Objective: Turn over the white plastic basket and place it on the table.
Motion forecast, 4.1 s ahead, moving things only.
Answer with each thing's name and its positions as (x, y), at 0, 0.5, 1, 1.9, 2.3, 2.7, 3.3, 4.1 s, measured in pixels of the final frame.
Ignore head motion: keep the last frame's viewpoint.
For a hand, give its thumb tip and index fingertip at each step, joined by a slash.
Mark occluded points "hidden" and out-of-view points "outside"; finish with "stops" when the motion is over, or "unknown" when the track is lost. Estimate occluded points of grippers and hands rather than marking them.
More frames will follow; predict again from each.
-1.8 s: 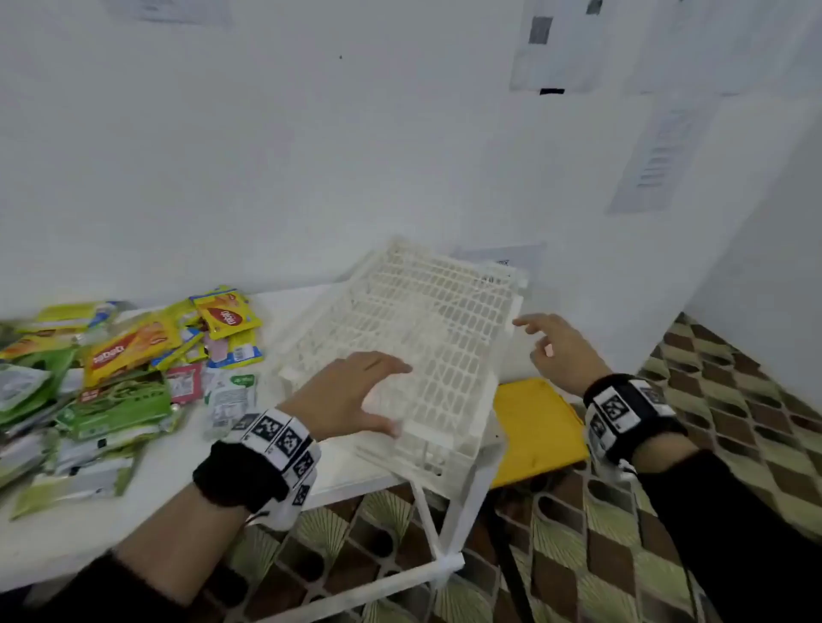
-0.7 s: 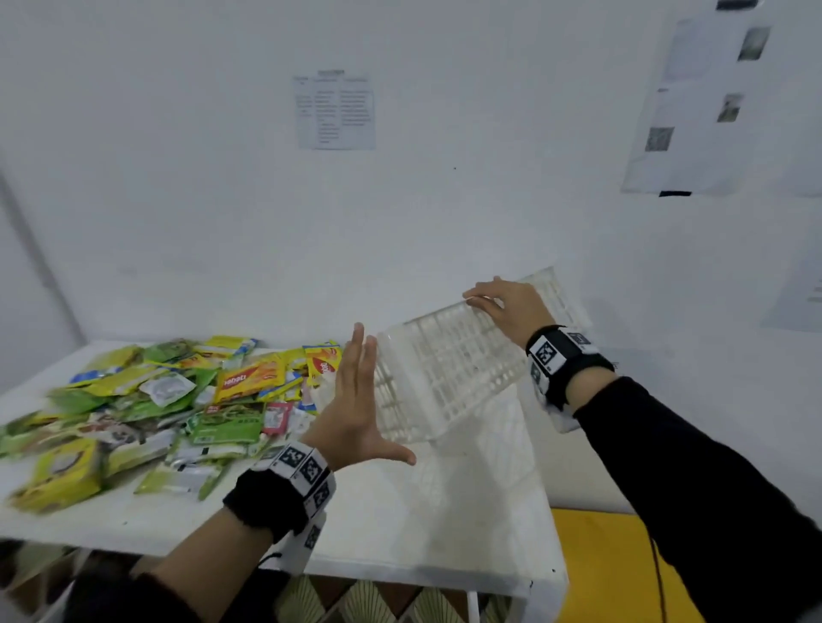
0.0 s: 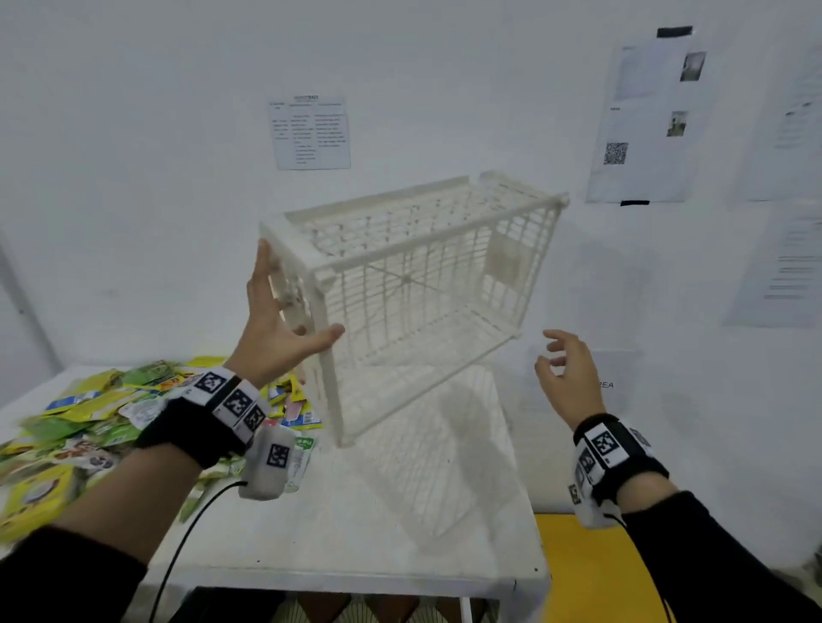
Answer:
white plastic basket: (411, 295) (413, 346) (432, 349) (431, 391) (427, 390) (426, 386) (426, 376) (429, 377)
left hand: (339, 327)/(263, 243) (304, 342)/(259, 311) (355, 416)/(294, 361) (329, 390)/(322, 359) (326, 369)/(328, 356) (331, 395)/(329, 375) (327, 389)/(330, 377) (324, 382)/(329, 383)
right hand: (541, 356)/(545, 332) (500, 388)/(545, 384) (513, 398)/(535, 384) (465, 393)/(539, 404) (449, 394)/(518, 403) (458, 396)/(515, 399) (491, 395)/(547, 389) (520, 390)/(539, 394)

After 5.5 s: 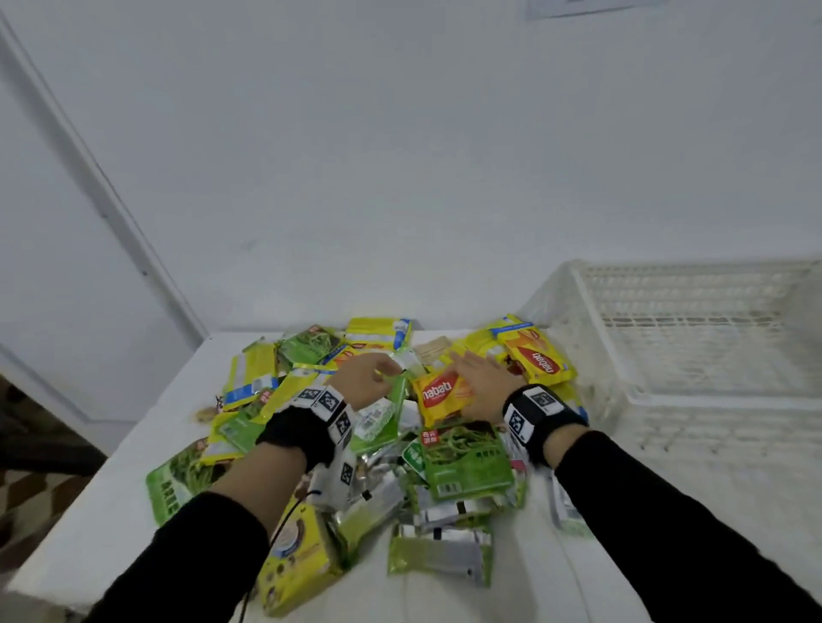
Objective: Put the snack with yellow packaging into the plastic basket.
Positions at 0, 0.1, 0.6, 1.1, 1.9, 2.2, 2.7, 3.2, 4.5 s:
yellow Nabati wafer pack: (444, 392) (445, 392) (525, 424) (646, 280) (787, 308) (762, 334) (758, 327) (757, 322) (766, 322)
yellow Nabati wafer pack: hidden hidden (491, 387) (490, 330) (748, 273) (724, 312) (701, 327) (694, 322) (674, 324)
yellow Nabati wafer pack: (533, 351) (533, 351) (533, 351) (533, 351) (533, 351) (533, 351) (533, 351) (533, 351) (525, 336)
left hand: (390, 380)/(399, 374) (398, 369)/(409, 362) (464, 403)/(491, 357) (492, 363)/(485, 309) (748, 279)/(703, 246) (710, 323)/(678, 297) (687, 348)/(689, 324) (681, 341)/(683, 318) (500, 363)/(494, 335)
right hand: (459, 413)/(444, 375) (463, 420)/(448, 378) (521, 462)/(524, 405) (659, 311)/(639, 264) outside/(799, 312) (796, 335)/(769, 300) (792, 346)/(750, 324) (788, 335)/(751, 317) (512, 362)/(532, 347)

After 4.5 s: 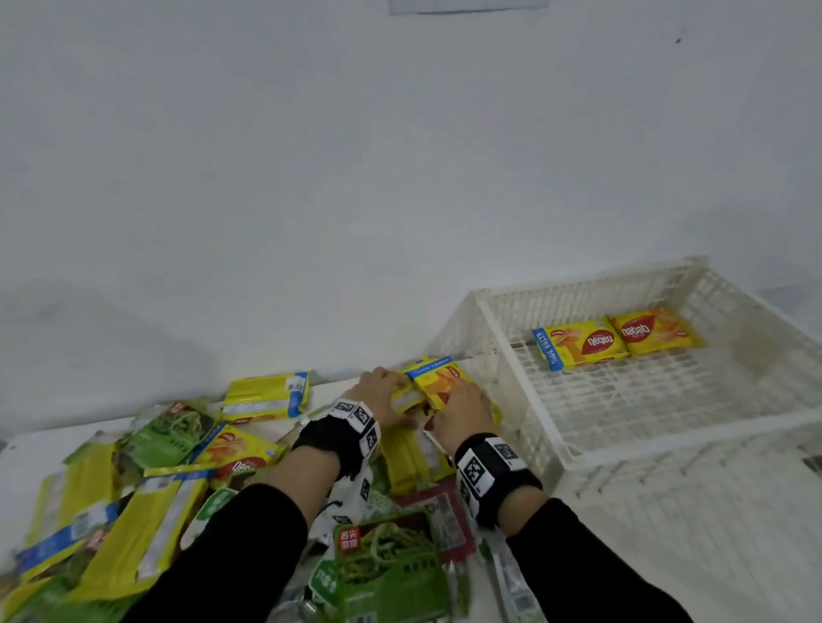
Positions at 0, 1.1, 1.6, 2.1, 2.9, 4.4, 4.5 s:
yellow Nabati wafer pack: (441, 383) (660, 245) (648, 324) (652, 327) (665, 327) stops
yellow Nabati wafer pack: (406, 396) (566, 253) (588, 330) (584, 340) (572, 342) stops
yellow Nabati wafer pack: (411, 456) (411, 456) (411, 456) (411, 456) (411, 456) (367, 418) (348, 416)
yellow Nabati wafer pack: (485, 438) (485, 438) (485, 438) (485, 438) hidden (453, 432) (449, 433)
left hand: (417, 418)/(407, 381) (576, 244)/(568, 211) (590, 313)/(568, 298) (593, 332)/(564, 317) (607, 296)/(598, 290) (361, 414)/(361, 410) (345, 412)/(341, 399)
right hand: (431, 417)/(450, 393) (662, 281)/(665, 225) (666, 328)/(652, 301) (662, 327)/(644, 306) (656, 311)/(640, 285) (467, 460)/(490, 430) (459, 452)/(469, 446)

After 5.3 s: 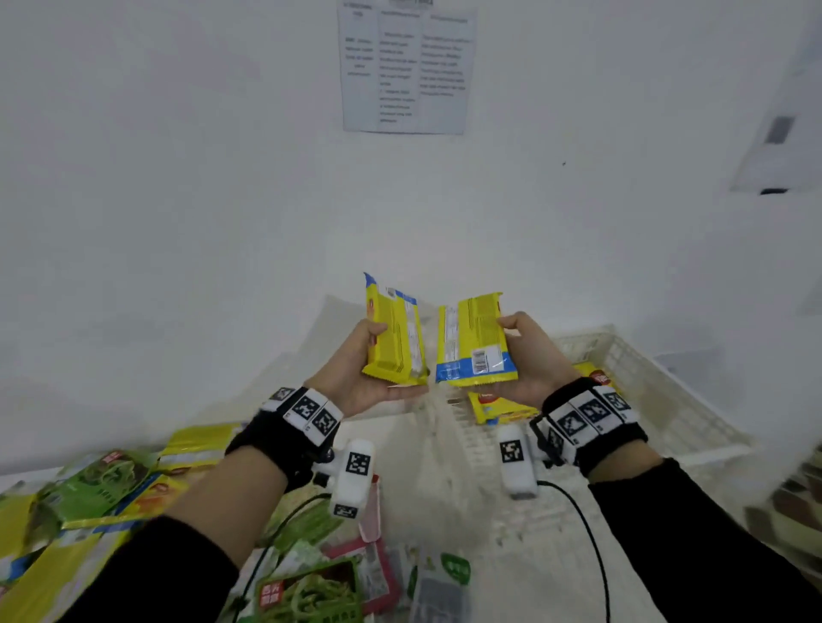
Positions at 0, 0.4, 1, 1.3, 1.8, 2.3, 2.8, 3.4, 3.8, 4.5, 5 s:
yellow Nabati wafer pack: (394, 334) (537, 305) (519, 393) (520, 391) (510, 391) (510, 391) (510, 391) (510, 391) (510, 391) (510, 391) hidden
yellow Nabati wafer pack: (473, 340) (585, 311) (572, 381) (574, 379) (576, 381) (576, 381) (576, 381) (576, 381) (576, 381) (576, 381) hidden
yellow Nabati wafer pack: (199, 446) (199, 446) (199, 446) (199, 446) (199, 446) (198, 447) (198, 447) (204, 448) (238, 407) (548, 333) (591, 366)
yellow Nabati wafer pack: (154, 495) (154, 495) (154, 495) (154, 495) (154, 495) (173, 503) (191, 512) (206, 508) (223, 459) (464, 347) (507, 390)
left hand: (394, 327)/(421, 327) (552, 316)/(527, 303) (520, 413)/(508, 374) (525, 412)/(509, 375) (523, 363)/(512, 354) (290, 391)/(291, 388) (140, 520)/(178, 485) (153, 536)/(187, 481) (186, 492)/(202, 430) (491, 370)/(476, 321) (540, 396)/(522, 361)
right hand: (495, 324)/(462, 329) (584, 312)/(586, 313) (594, 388)/(572, 359) (591, 395)/(572, 366) (562, 367)/(551, 349) (329, 403)/(318, 384) (223, 448)/(214, 441) (213, 479)/(221, 434) (266, 393)/(264, 404) (550, 337)/(553, 335) (600, 358)/(592, 344)

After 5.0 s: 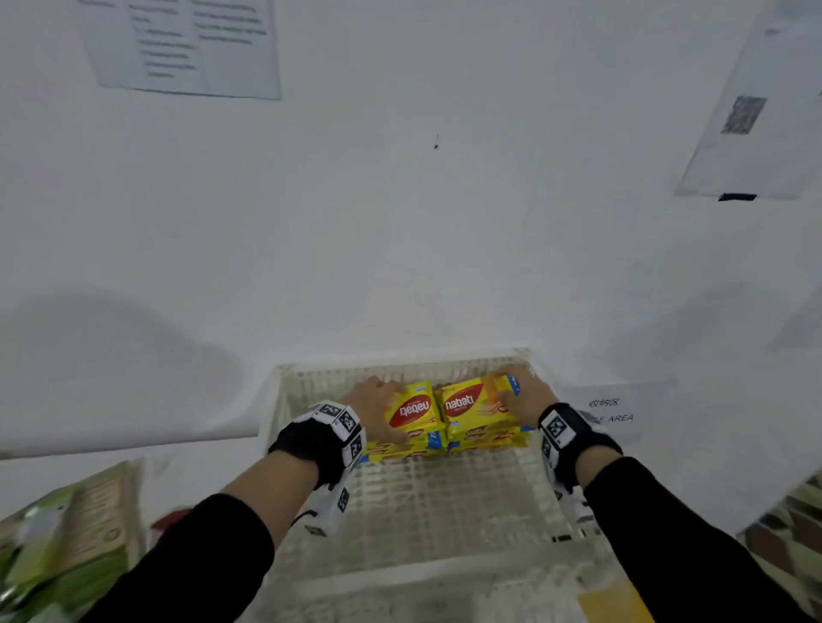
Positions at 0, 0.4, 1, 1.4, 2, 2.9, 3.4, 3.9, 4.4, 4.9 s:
yellow Nabati wafer pack: (478, 403) (478, 401) (474, 400) (465, 400) (381, 443) (381, 443) (381, 443) (381, 443) hidden hidden
yellow Nabati wafer pack: outside outside outside outside outside outside outside (185, 363) (403, 390) (403, 403)
yellow Nabati wafer pack: outside outside outside outside outside outside outside (212, 407) (479, 395) (467, 398)
left hand: (409, 436)/(405, 388) (414, 435)/(411, 389) (406, 444)/(409, 400) (406, 411)/(403, 378) (7, 459)/(23, 457) outside outside (163, 377)/(183, 347) (402, 388)/(377, 358) (406, 418)/(387, 383)
right hand: (495, 392)/(493, 373) (476, 425)/(484, 384) (485, 435)/(479, 390) (457, 412)/(461, 376) (28, 479)/(49, 439) outside outside (217, 455)/(243, 369) (489, 435)/(483, 365) (485, 422)/(468, 371)

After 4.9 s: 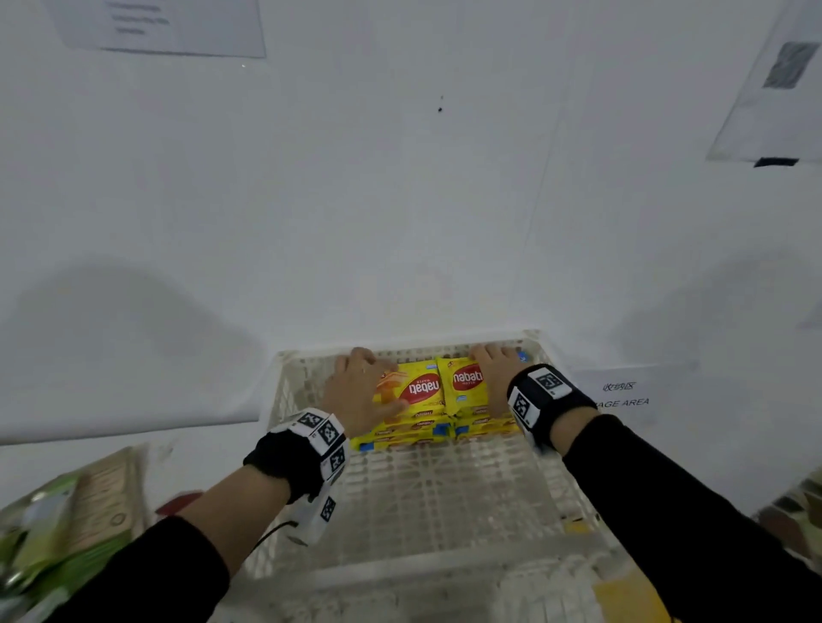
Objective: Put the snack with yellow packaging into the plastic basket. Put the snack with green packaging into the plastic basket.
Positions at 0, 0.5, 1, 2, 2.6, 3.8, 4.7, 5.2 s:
yellow Nabati wafer pack: (408, 388) (412, 390) (408, 389) (392, 391) stops
yellow Nabati wafer pack: (475, 383) (483, 382) (481, 382) (493, 378) stops
green snack packet with red logo: hidden hidden hidden outside outside (358, 446) (437, 501) (399, 487)
clear pouch with green logo: outside outside outside outside outside outside (294, 510) (333, 449)
clear pouch with green logo: hidden hidden hidden outside outside (77, 563) stops
left hand: (411, 404)/(391, 368) (399, 420)/(400, 376) (402, 423)/(401, 375) outside outside outside/(217, 580) unknown
right hand: (494, 408)/(476, 355) (513, 401)/(487, 364) (511, 405)/(484, 369) outside outside (344, 444)/(334, 409) (454, 482)/(429, 493) (427, 483)/(378, 483)

